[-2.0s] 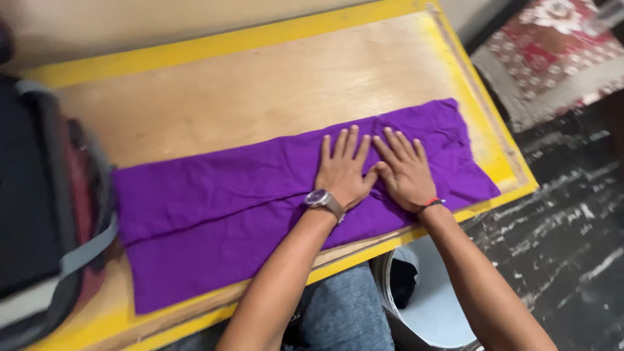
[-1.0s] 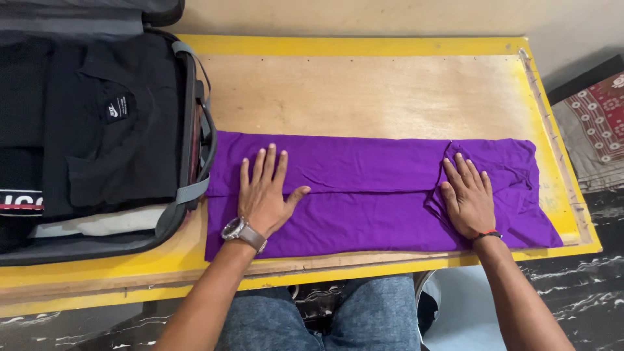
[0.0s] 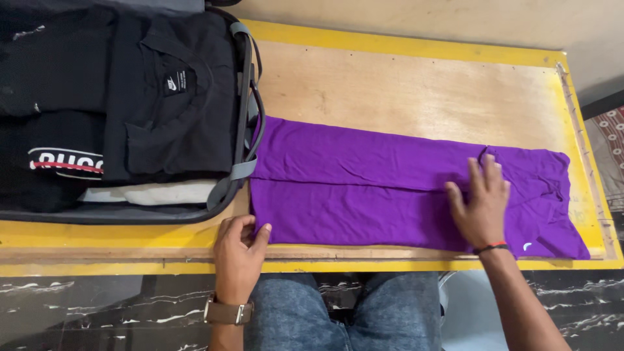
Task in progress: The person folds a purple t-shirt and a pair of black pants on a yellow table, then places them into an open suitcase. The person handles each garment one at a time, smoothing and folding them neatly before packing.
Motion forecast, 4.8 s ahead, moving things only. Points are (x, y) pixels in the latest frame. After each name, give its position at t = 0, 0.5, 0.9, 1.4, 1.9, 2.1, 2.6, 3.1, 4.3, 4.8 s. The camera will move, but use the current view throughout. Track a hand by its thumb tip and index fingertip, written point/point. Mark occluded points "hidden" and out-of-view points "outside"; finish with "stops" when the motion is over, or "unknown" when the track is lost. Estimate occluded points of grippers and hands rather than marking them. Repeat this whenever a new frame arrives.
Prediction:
purple t-shirt: (414, 190) (420, 192) (427, 187) (441, 191) (439, 192) (440, 192) (438, 193) (412, 195) (437, 191) (454, 195)
left hand: (268, 226)/(253, 217) (317, 221)/(311, 204) (321, 230)/(323, 216) (352, 239)/(358, 225) (346, 205)/(341, 188) (336, 193)/(331, 163) (322, 180)/(296, 158) (293, 174)/(281, 160) (372, 228)/(368, 204) (440, 241)/(435, 212)
right hand: (448, 186)/(471, 160) (286, 163)/(303, 150) (309, 140)/(310, 141) (347, 145)/(355, 144) (343, 158)/(370, 126) (350, 159)/(359, 136) (339, 161)/(352, 136) (477, 180)/(499, 165) (360, 148)/(351, 145) (432, 170)/(451, 147)

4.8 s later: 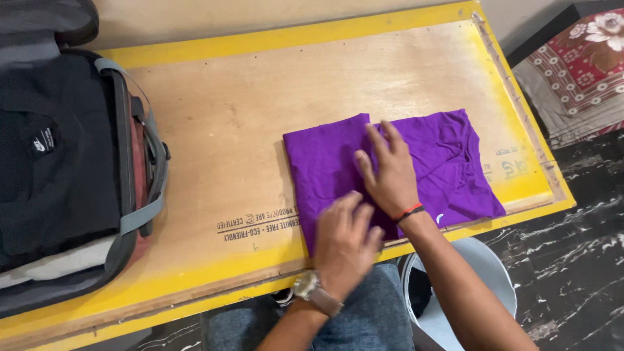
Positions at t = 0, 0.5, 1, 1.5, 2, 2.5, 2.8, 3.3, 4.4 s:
purple t-shirt: (390, 175) (391, 180) (342, 189) (331, 190) (333, 190) (296, 199) (291, 201) stops
left hand: (378, 232)/(365, 205) (324, 214)/(295, 179) (264, 222)/(243, 191) (428, 251)/(417, 197) (424, 201)/(417, 170) (308, 246)/(313, 239) (268, 272)/(240, 255) (276, 228)/(237, 206) (286, 209)/(255, 181)
right hand: (359, 158)/(371, 129) (341, 169)/(350, 140) (340, 156)/(340, 141) (441, 206)/(443, 203) (469, 156)/(420, 148) (300, 159)/(304, 129) (246, 188)/(256, 151) (278, 153)/(283, 129) (291, 191)/(298, 151)

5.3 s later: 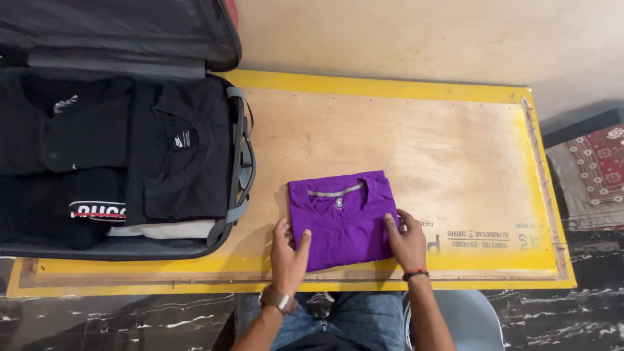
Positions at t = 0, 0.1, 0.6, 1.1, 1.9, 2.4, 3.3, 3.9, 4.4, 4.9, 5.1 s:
purple t-shirt: (342, 220) (345, 222) (338, 238) (264, 228) outside outside (232, 227) stops
left hand: (306, 231)/(289, 218) (304, 226)/(292, 217) (304, 230)/(296, 226) (228, 212)/(220, 190) (7, 146)/outside (61, 144)/outside (423, 263)/(426, 250) (413, 263)/(412, 246) stops
right hand: (390, 214)/(398, 210) (393, 214)/(395, 216) (385, 230)/(382, 220) (353, 208)/(345, 192) (100, 177)/(110, 150) (302, 230)/(299, 222) (515, 315)/(504, 318) (427, 336)/(428, 338) (405, 337)/(404, 332) (407, 316)/(405, 328) (440, 325)/(430, 329)

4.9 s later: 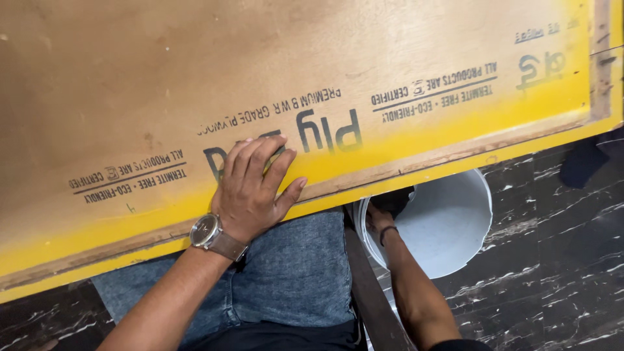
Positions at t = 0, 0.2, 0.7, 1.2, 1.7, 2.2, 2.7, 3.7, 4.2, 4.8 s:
black pants: (392, 202) (387, 203) (442, 224) (508, 308) (484, 237) (176, 103) (208, 76) (284, 56) (246, 68) (273, 84)
left hand: (302, 177)/(290, 151) (303, 178)/(291, 152) (375, 242)/(380, 215) (512, 295)/(527, 278) (279, 104)/(310, 42) outside (108, 150)/(29, 87) outside outside outside
right hand: (364, 198)/(364, 208) (398, 207)/(391, 208) (553, 323)/(504, 273) (501, 332)/(513, 298) (586, 268)/(576, 244) (430, 181)/(432, 129) (454, 76)/(480, 69) outside outside (615, 11)/outside

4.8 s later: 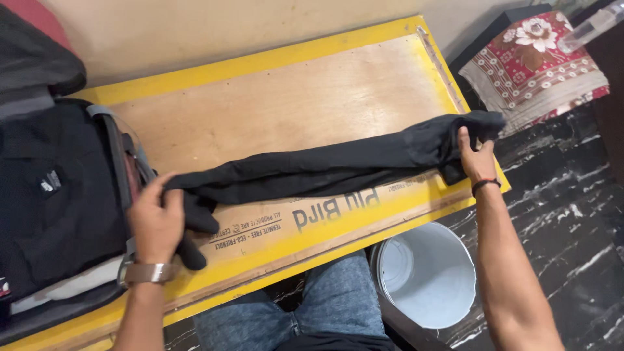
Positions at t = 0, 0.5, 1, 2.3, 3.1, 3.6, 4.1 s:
black pants: (327, 171) (364, 158) (282, 150) (328, 179) (307, 155) (305, 156) (300, 155)
left hand: (176, 190)/(175, 177) (357, 204)/(361, 186) (309, 240)/(304, 221) (235, 179)/(219, 166) (228, 220)/(203, 195) (194, 247)/(195, 237) (198, 249)/(195, 234)
right hand: (463, 126)/(484, 131) (423, 98)/(432, 78) (334, 200)/(332, 155) (453, 159)/(456, 149) (441, 145)/(436, 129) (495, 124)/(497, 120) (457, 135)/(449, 111)

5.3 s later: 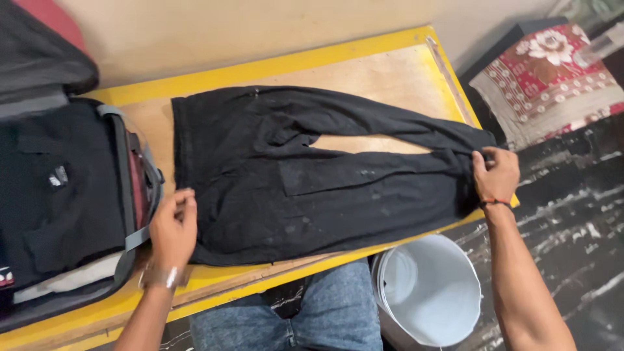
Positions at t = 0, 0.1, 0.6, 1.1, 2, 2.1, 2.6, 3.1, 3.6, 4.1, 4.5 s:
black pants: (312, 175) (312, 174) (310, 167) (297, 145) (310, 148) (311, 150) (310, 154) (312, 154) (313, 149) (304, 158) (314, 152)
left hand: (191, 199)/(190, 193) (182, 161)/(185, 161) (198, 116)/(174, 109) (154, 93)/(135, 93) (209, 226)/(199, 213) (201, 230)/(200, 218) (191, 242)/(195, 225) (287, 166)/(290, 159) (316, 135)/(313, 129) (246, 211)/(234, 197) (198, 235)/(178, 225)
right hand: (475, 156)/(485, 152) (456, 143)/(469, 133) (442, 126)/(448, 126) (451, 58)/(455, 47) (552, 121)/(557, 114) (558, 139)/(563, 131) (537, 170)/(547, 155) (508, 163)/(512, 159) (483, 141)/(486, 141) (523, 178)/(526, 186) (531, 176)/(538, 167)

